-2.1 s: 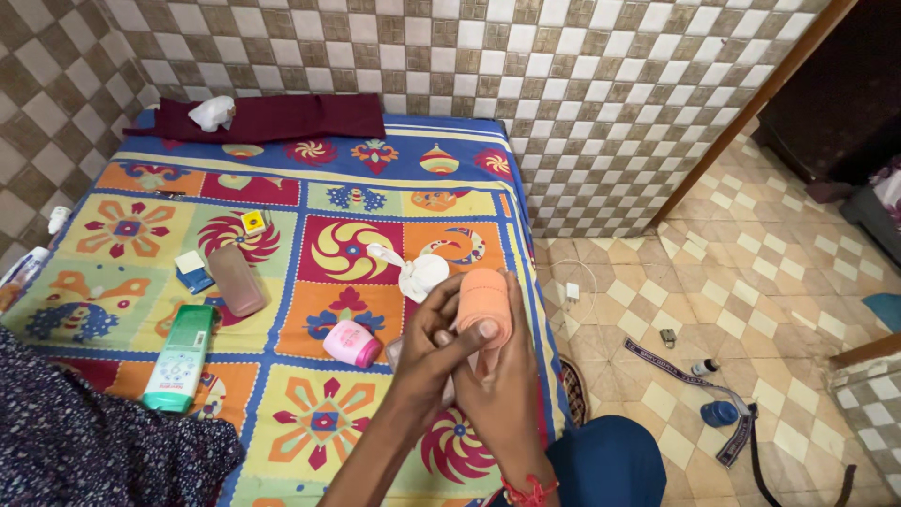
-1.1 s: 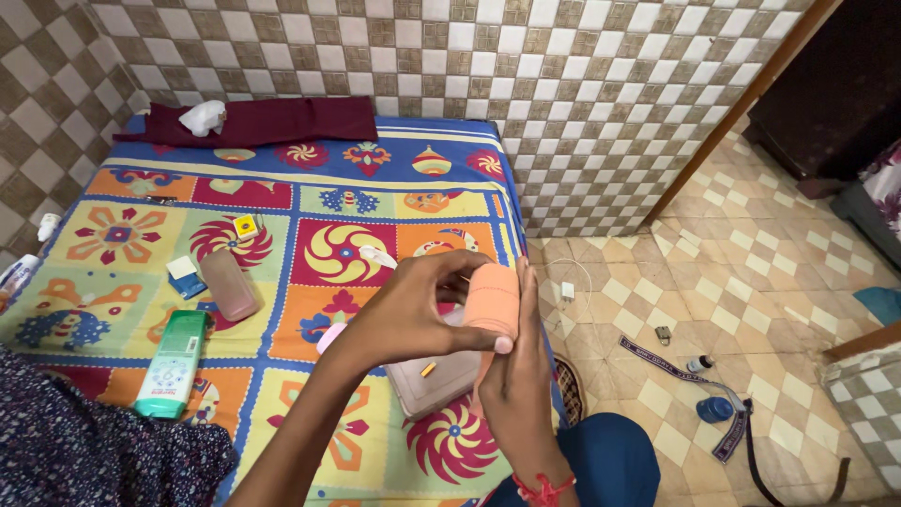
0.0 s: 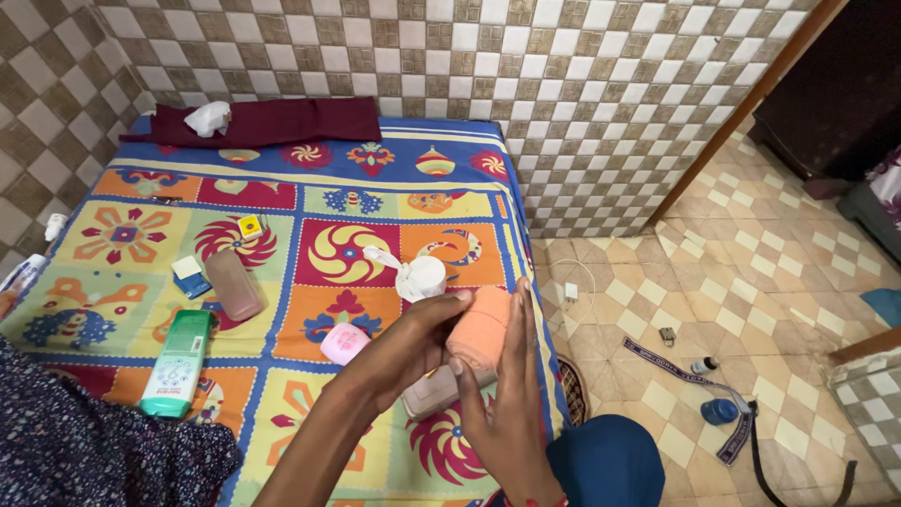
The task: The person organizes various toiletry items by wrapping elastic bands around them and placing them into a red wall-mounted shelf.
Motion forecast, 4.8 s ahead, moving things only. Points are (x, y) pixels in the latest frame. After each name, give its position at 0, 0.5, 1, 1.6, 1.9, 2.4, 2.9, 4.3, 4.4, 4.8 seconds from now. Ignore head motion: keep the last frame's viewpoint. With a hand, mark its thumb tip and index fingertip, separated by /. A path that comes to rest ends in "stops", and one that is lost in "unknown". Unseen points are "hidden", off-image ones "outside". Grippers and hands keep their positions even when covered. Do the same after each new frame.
orange elastic bandage roll: (481, 327) (476, 341) (473, 350) (472, 336) (466, 332) (484, 333) (491, 352) (521, 377) stops
left hand: (463, 295)/(492, 296) (468, 315)/(476, 320) (474, 310)/(478, 320) (485, 310)/(474, 331) (481, 311)/(461, 317) (497, 309)/(487, 322) (497, 310)/(509, 332) (523, 334)/(526, 355) (522, 333)/(531, 356) (530, 356)/(524, 364)
right hand: (460, 362)/(520, 299) (464, 380)/(508, 305) (512, 352)/(507, 375) (518, 362)/(526, 391) (526, 365)/(533, 400) (523, 365)/(525, 394) (519, 367)/(522, 388) (566, 364)/(554, 376) (564, 363)/(555, 376) (558, 363)/(548, 375)

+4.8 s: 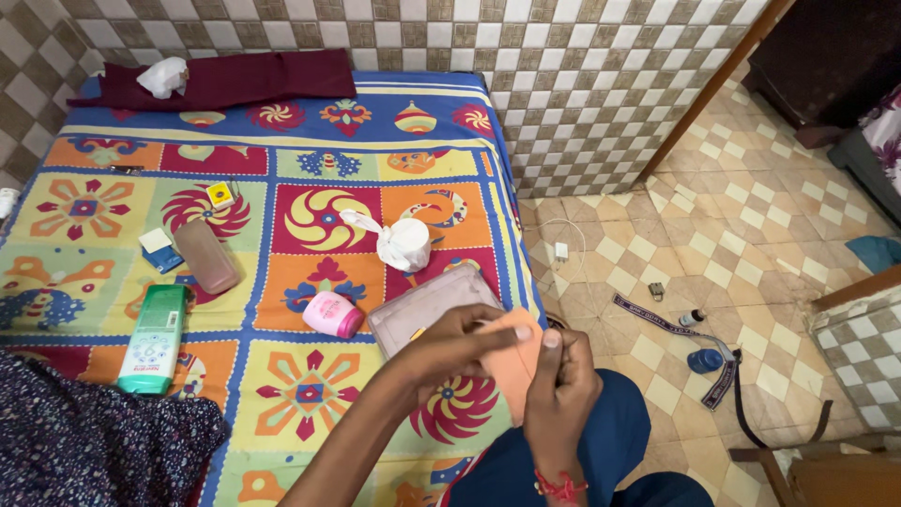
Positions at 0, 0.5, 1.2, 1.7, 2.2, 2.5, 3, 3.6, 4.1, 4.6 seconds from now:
orange elastic bandage roll: (510, 349) (505, 339) (498, 323) (499, 335) (492, 340) (486, 342) (480, 347) (474, 354) (472, 352) (478, 344)
left hand: (522, 329)/(516, 334) (512, 314)/(512, 335) (507, 326)/(492, 308) (492, 367)/(498, 302) (493, 352)/(485, 320) (493, 371)/(484, 319) (485, 355)/(477, 316) (480, 338)/(470, 330) (465, 309)/(467, 344) (478, 369)/(477, 322)
right hand: (551, 334)/(540, 346) (548, 327)/(536, 328) (522, 348)/(531, 296) (525, 347)/(520, 311) (502, 374)/(518, 313) (498, 370)/(510, 318) (494, 379)/(514, 312) (494, 375)/(500, 327) (481, 384)/(493, 321) (491, 369)/(499, 323)

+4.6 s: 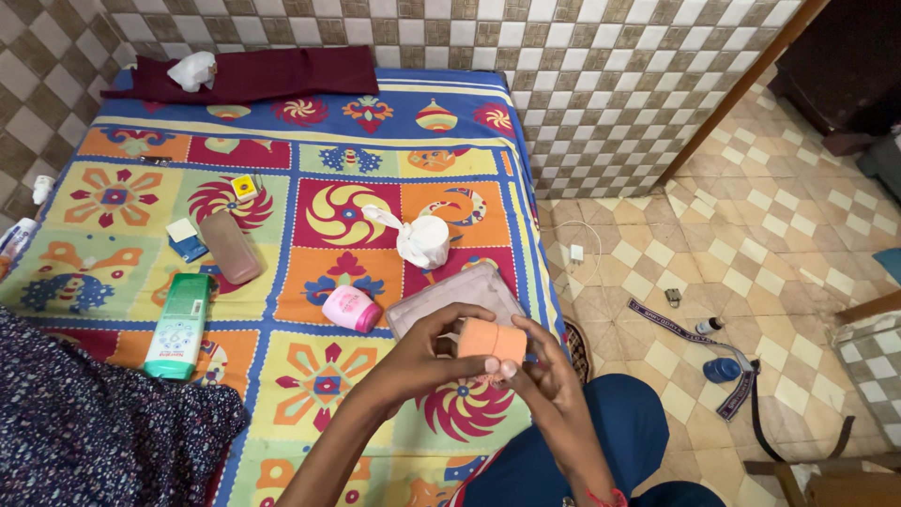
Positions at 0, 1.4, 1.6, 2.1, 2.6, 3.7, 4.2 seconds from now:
orange elastic bandage roll: (491, 344) (376, 291) (387, 287) stops
translucent pink watch case: (229, 246) (229, 246) (229, 246) (229, 246) (229, 246) (372, 425) (404, 425)
left hand: (491, 369)/(490, 321) (398, 313)/(392, 276) (400, 299)/(390, 266) (408, 308)/(403, 267) (336, 278)/(321, 252) (344, 444)/(332, 394) (364, 365)/(424, 373)
right hand: (504, 369)/(513, 323) (505, 379)/(488, 372) (506, 382)/(489, 386) (505, 391)/(494, 402) (501, 404)/(500, 407) (490, 416)/(478, 391) (431, 440)/(436, 418)

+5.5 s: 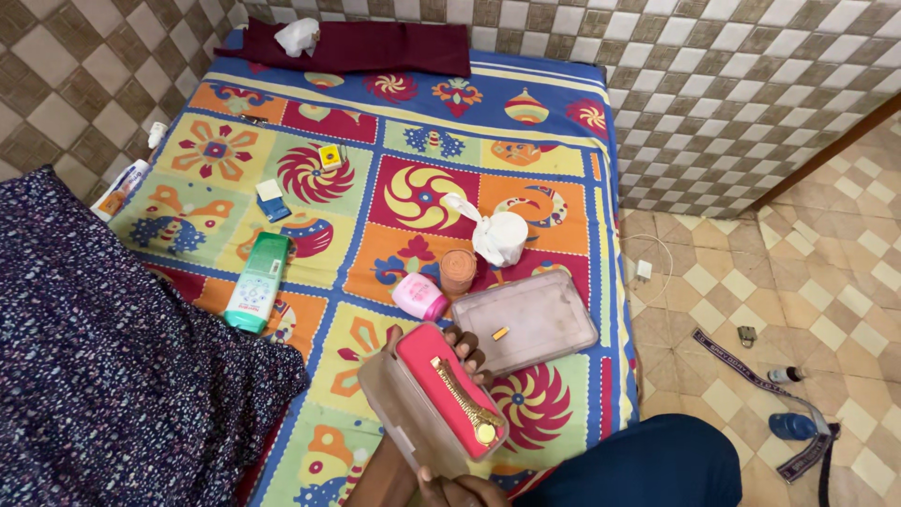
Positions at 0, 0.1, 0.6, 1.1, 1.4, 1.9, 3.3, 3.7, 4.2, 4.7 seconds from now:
translucent pink watch case: (439, 397) (442, 396) (443, 393) (435, 393) (434, 398) (435, 405) (388, 383) (359, 328) (331, 308) (330, 296)
left hand: (398, 328)/(447, 345) (400, 326)/(447, 343) (405, 321)/(451, 338) (397, 318)/(443, 337) (386, 323)/(437, 345) (376, 332)/(455, 340) (409, 327)/(407, 321) (354, 297)/(369, 286) (337, 299)/(356, 273) (335, 293)/(344, 270)
right hand: (436, 474)/(431, 470) (436, 477)/(431, 473) (446, 484)/(435, 480) (441, 486)/(430, 477) (492, 448)/(487, 424) (466, 448)/(472, 397) (415, 380)/(411, 359) (384, 336)/(385, 335) (358, 308)/(350, 286) (274, 221)/(286, 204)

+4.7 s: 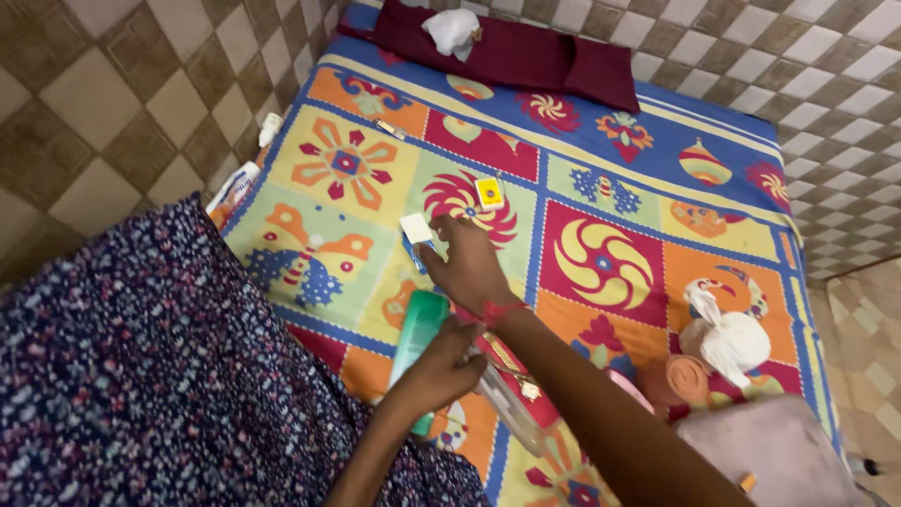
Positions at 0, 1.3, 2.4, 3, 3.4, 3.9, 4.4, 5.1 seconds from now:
translucent pink watch case: (512, 386) (517, 383) (499, 379) (501, 386) (508, 375) (506, 374) (512, 393) (552, 353)
small passport photo: (415, 227) (511, 331) (489, 360) stops
metal nail clipper: (390, 130) (390, 130) (390, 130) (403, 164) (538, 300) (534, 377) hidden hidden
white and orange tube: (232, 194) (232, 194) (232, 194) (232, 194) (232, 194) (232, 194) (232, 194) (256, 220)
left hand: (483, 361)/(492, 328) (484, 349)/(491, 318) (466, 365)/(488, 336) (467, 366)/(487, 336) (475, 349)/(489, 316) (472, 350)/(480, 333) (480, 352)/(481, 340) (485, 355)/(485, 354)
right hand: (418, 251)/(432, 227) (533, 337)/(529, 331) (382, 209)/(370, 167) (408, 219)/(410, 179) (546, 356)/(533, 315) (547, 411)/(541, 386) (445, 279)/(444, 269) (277, 219)/(264, 182)

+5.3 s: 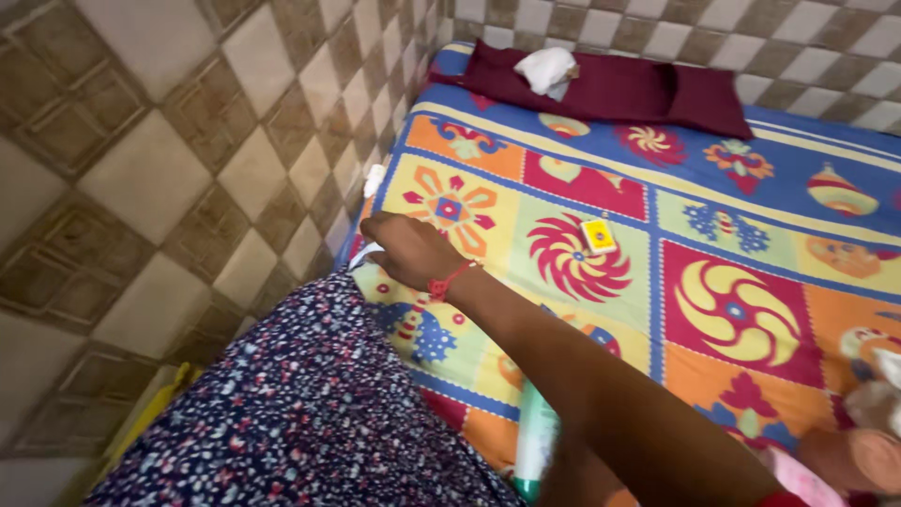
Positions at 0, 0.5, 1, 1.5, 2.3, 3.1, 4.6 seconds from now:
translucent pink watch case: (673, 421) (643, 454) (644, 445) (638, 439) (647, 459) (653, 452) (663, 421)
white and orange tube: (365, 253) (672, 397) (652, 428) (644, 422) (659, 450) (659, 450) hidden
small blue packet: (557, 325) (557, 325) (557, 325) (557, 325) (553, 329) (655, 397) hidden
left hand: (602, 402)/(603, 401) (596, 416)/(601, 394) (605, 403)/(606, 378) (606, 403)/(606, 383) (609, 410)/(610, 380) (603, 387)/(597, 366) (622, 365)/(616, 352)
right hand: (372, 259)/(368, 233) (703, 424)/(696, 399) (680, 488)/(679, 461) (671, 479)/(673, 444) (568, 330)/(567, 310) (676, 391)/(667, 390) (685, 477)/(716, 418)

